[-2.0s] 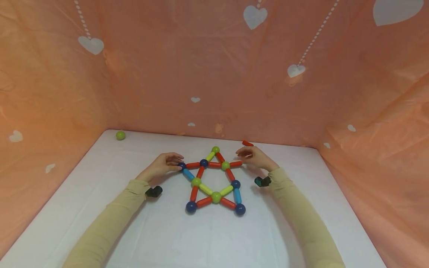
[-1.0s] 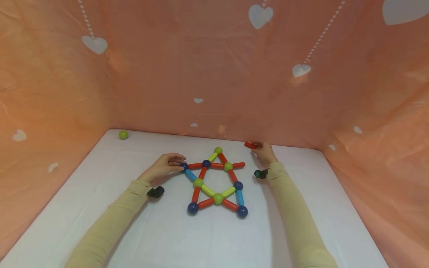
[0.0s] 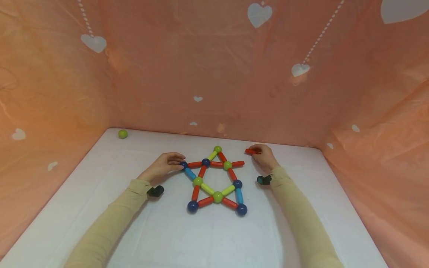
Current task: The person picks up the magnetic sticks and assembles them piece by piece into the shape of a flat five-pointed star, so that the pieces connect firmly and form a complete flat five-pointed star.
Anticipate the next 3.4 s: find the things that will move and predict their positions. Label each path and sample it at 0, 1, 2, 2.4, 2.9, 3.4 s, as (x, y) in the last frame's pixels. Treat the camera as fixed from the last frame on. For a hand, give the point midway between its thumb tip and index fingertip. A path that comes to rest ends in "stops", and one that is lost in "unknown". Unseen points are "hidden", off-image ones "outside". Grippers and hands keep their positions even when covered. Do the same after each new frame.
red magnetic stick: (251, 151) (249, 177) (247, 179) (247, 179) (247, 179) (244, 167)
right hand: (249, 152) (246, 178) (248, 176) (242, 194) (239, 203) (248, 190)

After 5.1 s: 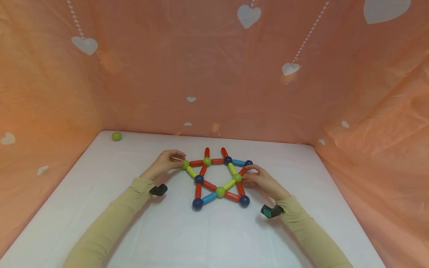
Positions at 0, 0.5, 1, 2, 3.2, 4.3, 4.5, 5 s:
red magnetic stick: (224, 153) (211, 152) (204, 157) stops
green magnetic ball: (117, 136) (117, 136) (117, 136) (117, 136) (119, 135) (133, 142) (149, 147) (181, 160)
left hand: (182, 160) (180, 177) (183, 191) (119, 129) (119, 133) (134, 140) (149, 145) (179, 157)
right hand: (242, 173) (238, 165) (232, 164) stops

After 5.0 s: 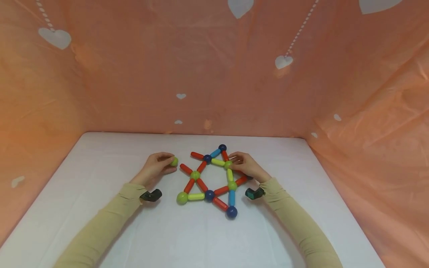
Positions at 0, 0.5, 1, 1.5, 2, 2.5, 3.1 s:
green magnetic ball: (174, 162) (178, 161) (186, 157) stops
left hand: (171, 158) (176, 157) (183, 154) (187, 151) (187, 151) (189, 153) (190, 154)

